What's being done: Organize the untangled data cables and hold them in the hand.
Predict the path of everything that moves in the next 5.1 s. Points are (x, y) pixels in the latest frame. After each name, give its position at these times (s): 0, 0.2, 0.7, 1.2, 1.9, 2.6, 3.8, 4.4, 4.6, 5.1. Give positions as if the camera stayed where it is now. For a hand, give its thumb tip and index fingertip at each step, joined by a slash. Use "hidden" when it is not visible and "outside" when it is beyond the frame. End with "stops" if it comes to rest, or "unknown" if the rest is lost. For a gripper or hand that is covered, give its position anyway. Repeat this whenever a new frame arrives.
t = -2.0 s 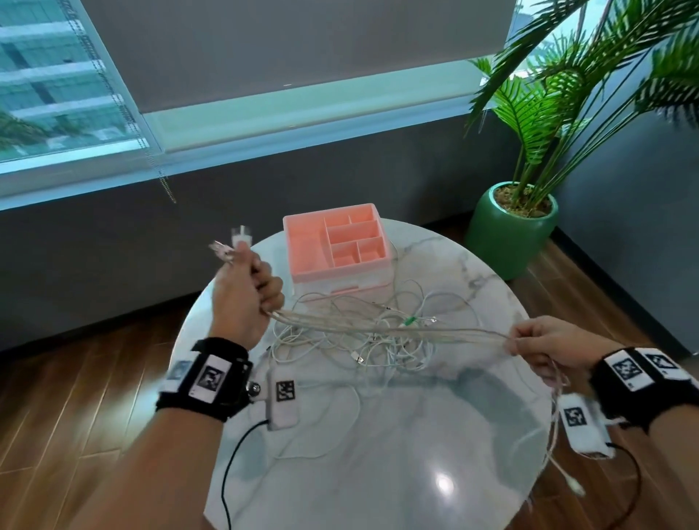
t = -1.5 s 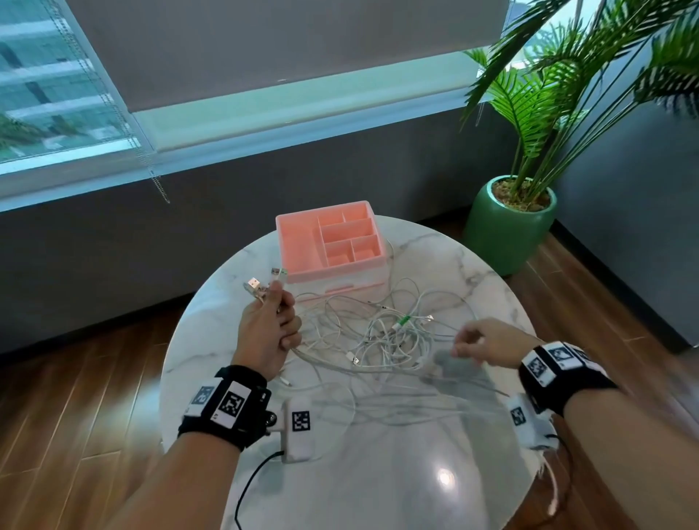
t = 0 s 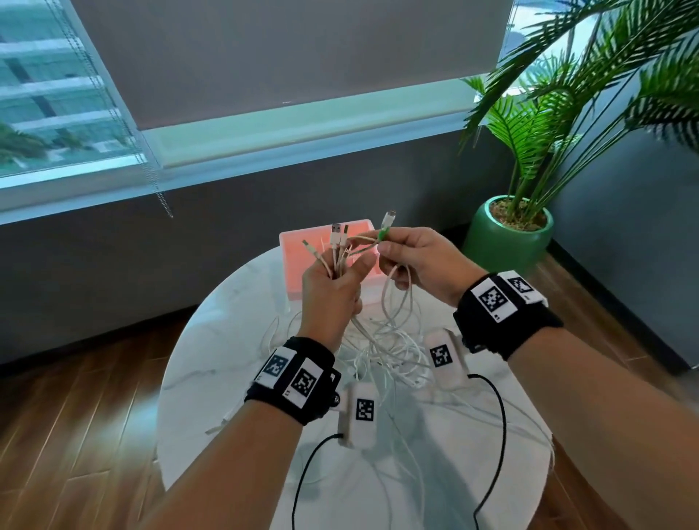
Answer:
bundle of white data cables: (358, 322) (358, 325) (336, 347) (311, 338) (293, 321) (296, 350) (357, 356) (354, 358) (357, 349) (346, 355)
left hand: (369, 255)/(364, 262) (372, 267)/(370, 275) (346, 283)/(350, 295) (264, 262)/(274, 276) (210, 240)/(223, 252) (291, 259)/(296, 280) (371, 305)/(370, 292) (345, 295)/(356, 301) (348, 283)/(354, 294) (339, 289)/(327, 290)
right hand: (380, 247)/(362, 246) (375, 248)/(361, 250) (391, 262)/(390, 271) (457, 262)/(451, 266) (381, 343)/(386, 343) (403, 102)/(403, 115) (396, 50)/(359, 53) (397, 229)/(377, 235) (386, 300)/(366, 301) (433, 326)/(410, 329)

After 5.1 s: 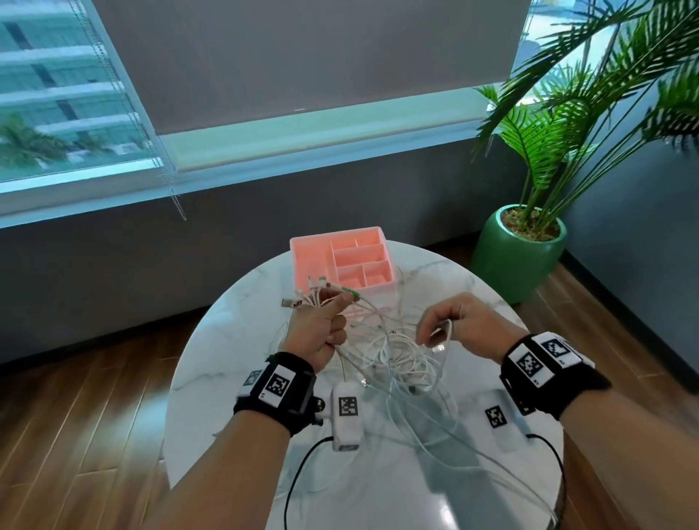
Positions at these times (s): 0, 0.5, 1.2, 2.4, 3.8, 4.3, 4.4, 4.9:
bundle of white data cables: (355, 363) (328, 351) (293, 381) (310, 370) (309, 352) (317, 336) (320, 334) (335, 350)
left hand: (349, 296)/(337, 297) (299, 297)/(292, 297) (277, 303)/(279, 304) (311, 286)/(314, 309) (296, 291)/(303, 308) (251, 295)/(258, 295) (237, 286)/(244, 291) (214, 283)/(222, 291)
right hand: (443, 337)/(420, 340) (498, 342)/(483, 347) (505, 339)/(474, 345) (351, 319)/(346, 324) (305, 319)/(300, 324) (346, 351)/(354, 364) (352, 352)/(367, 365) (407, 377)/(420, 384)

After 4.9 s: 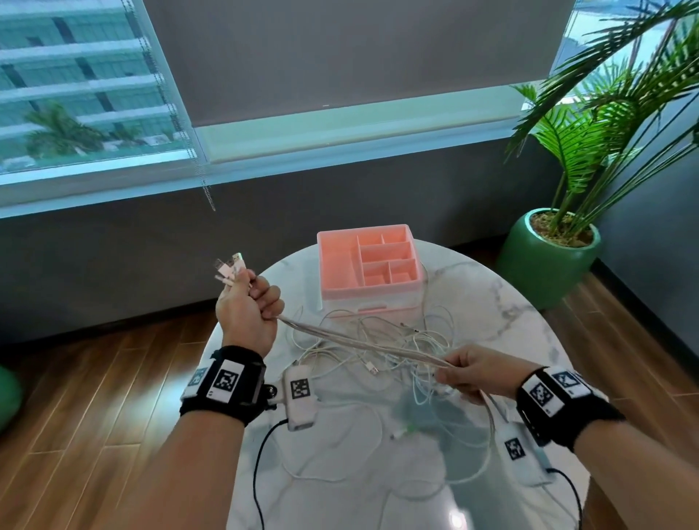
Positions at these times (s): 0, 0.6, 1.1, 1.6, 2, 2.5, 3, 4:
bundle of white data cables: (360, 343) (403, 338) (440, 295) (412, 342) (325, 364) (285, 428) (299, 413) (316, 368)
single white data cable: hidden hidden hidden hidden hidden (326, 334) (337, 308) (328, 344)
left hand: (246, 271)/(254, 278) (279, 277)/(286, 288) (281, 273)/(288, 284) (267, 277)/(274, 290) (224, 293)/(231, 304) (258, 340)/(254, 362) (281, 329)/(282, 341) (294, 292)/(313, 304)
right hand: (432, 375)/(444, 383) (507, 362)/(526, 364) (626, 250)/(635, 281) (554, 352)/(579, 373) (459, 393)/(464, 373) (360, 359)/(363, 339) (343, 286)/(346, 288) (301, 306)/(311, 321)

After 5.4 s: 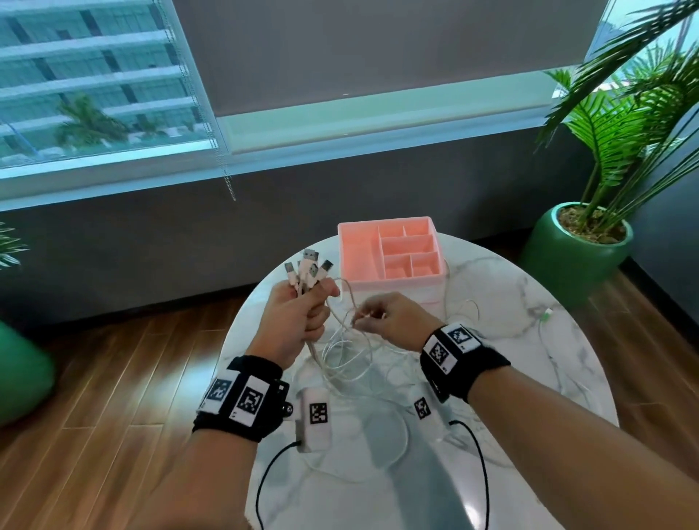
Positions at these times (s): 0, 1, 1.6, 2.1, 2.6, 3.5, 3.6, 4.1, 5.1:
bundle of white data cables: (319, 361) (335, 351) (328, 361) (344, 382) (378, 359) (356, 321) (355, 321) (351, 337) (310, 289)
single white data cable: (349, 311) (361, 201) (333, 232) (473, 352) (399, 357) (366, 312) (364, 310) (400, 310) (310, 290)
left hand: (326, 280)/(329, 296) (354, 277)/(351, 279) (326, 283)/(325, 285) (324, 278)/(331, 291) (357, 244)/(365, 275) (234, 227)/(254, 249) (228, 225)/(249, 247) (228, 247)/(249, 270) (202, 158)/(232, 192)
right hand: (357, 320)/(354, 321) (353, 230)/(348, 242) (393, 279)/(381, 284) (620, 370)/(615, 380) (404, 343)/(407, 276) (432, 365)/(437, 353) (439, 363)/(450, 358) (497, 309)/(497, 322) (358, 357)/(356, 358)

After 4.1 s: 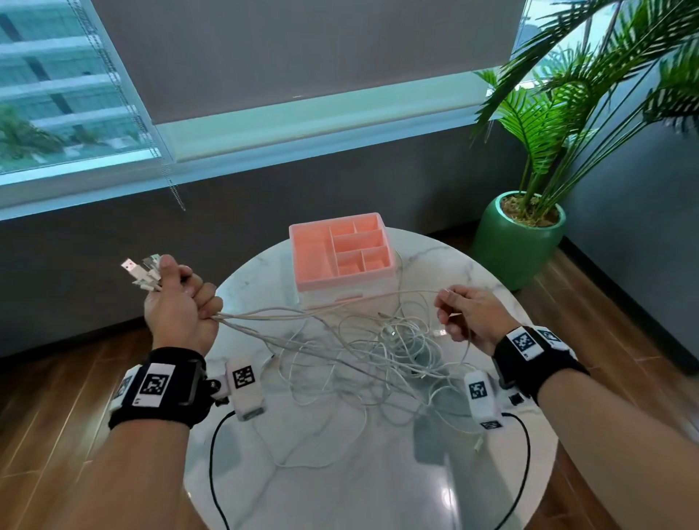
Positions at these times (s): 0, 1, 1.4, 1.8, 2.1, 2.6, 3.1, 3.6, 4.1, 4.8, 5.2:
bundle of white data cables: (300, 333) (250, 289) (306, 294) (404, 269) (414, 309) (350, 357) (297, 377) (272, 413) (275, 402) (279, 407) (283, 409)
single white data cable: (349, 303) (252, 291) (306, 292) (404, 269) (414, 309) (350, 357) hidden hidden hidden hidden hidden
tangled white data cable: (399, 344) (399, 344) (399, 344) (399, 344) (399, 344) (399, 344) (399, 344) (378, 326) (363, 308) (339, 268) (337, 294)
left hand: (164, 256)/(188, 276) (116, 165)/(151, 197) (86, 200)/(103, 226) (184, 222)/(203, 245) (220, 249)/(238, 269) (184, 264)/(198, 290) (162, 282)/(164, 309) (255, 308)/(240, 331) (242, 301)/(230, 323) (244, 299)/(230, 326) (255, 304)/(241, 328)
right hand: (439, 293)/(439, 305) (308, 352)/(307, 354) (460, 347)/(471, 352) (603, 249)/(624, 267) (609, 289)/(626, 311) (504, 399)/(526, 401) (436, 351)/(445, 351) (401, 319)/(402, 318) (392, 306)/(389, 300) (379, 228)/(376, 222) (363, 278)/(345, 269)

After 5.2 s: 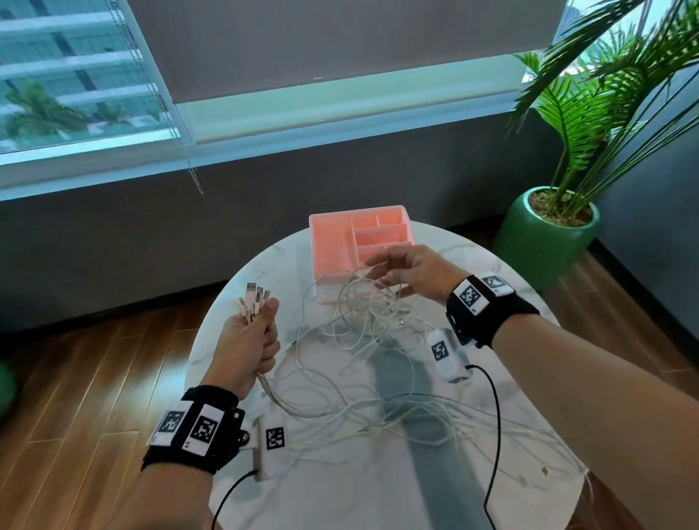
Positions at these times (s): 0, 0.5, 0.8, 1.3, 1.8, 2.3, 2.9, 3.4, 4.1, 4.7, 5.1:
bundle of white data cables: (300, 413) (302, 411) (301, 414) (305, 404) (329, 381) (338, 363) (329, 381) (335, 382) (331, 386) (335, 386) (309, 391)
tangled white data cable: (374, 306) (385, 303) (383, 305) (386, 292) (434, 232) (397, 299) (396, 310) (401, 331) (384, 326) (382, 334) (379, 319)
left hand: (274, 300)/(259, 326) (277, 304)/(262, 328) (281, 308)/(267, 334) (285, 294)/(270, 321) (310, 260)/(292, 285) (343, 247)/(355, 263) (327, 277)/(331, 294) (303, 269)/(314, 299) (337, 285)/(335, 294) (364, 312)/(356, 314) (291, 301)/(292, 291)
right hand: (389, 277)/(370, 267) (433, 278)/(439, 292) (420, 307)/(415, 312) (422, 285)/(425, 285) (474, 126)/(465, 145) (399, 240)/(401, 252) (461, 275)/(461, 282) (450, 388)/(455, 391) (408, 326)/(398, 312) (402, 283)/(379, 293) (472, 256)/(474, 254)

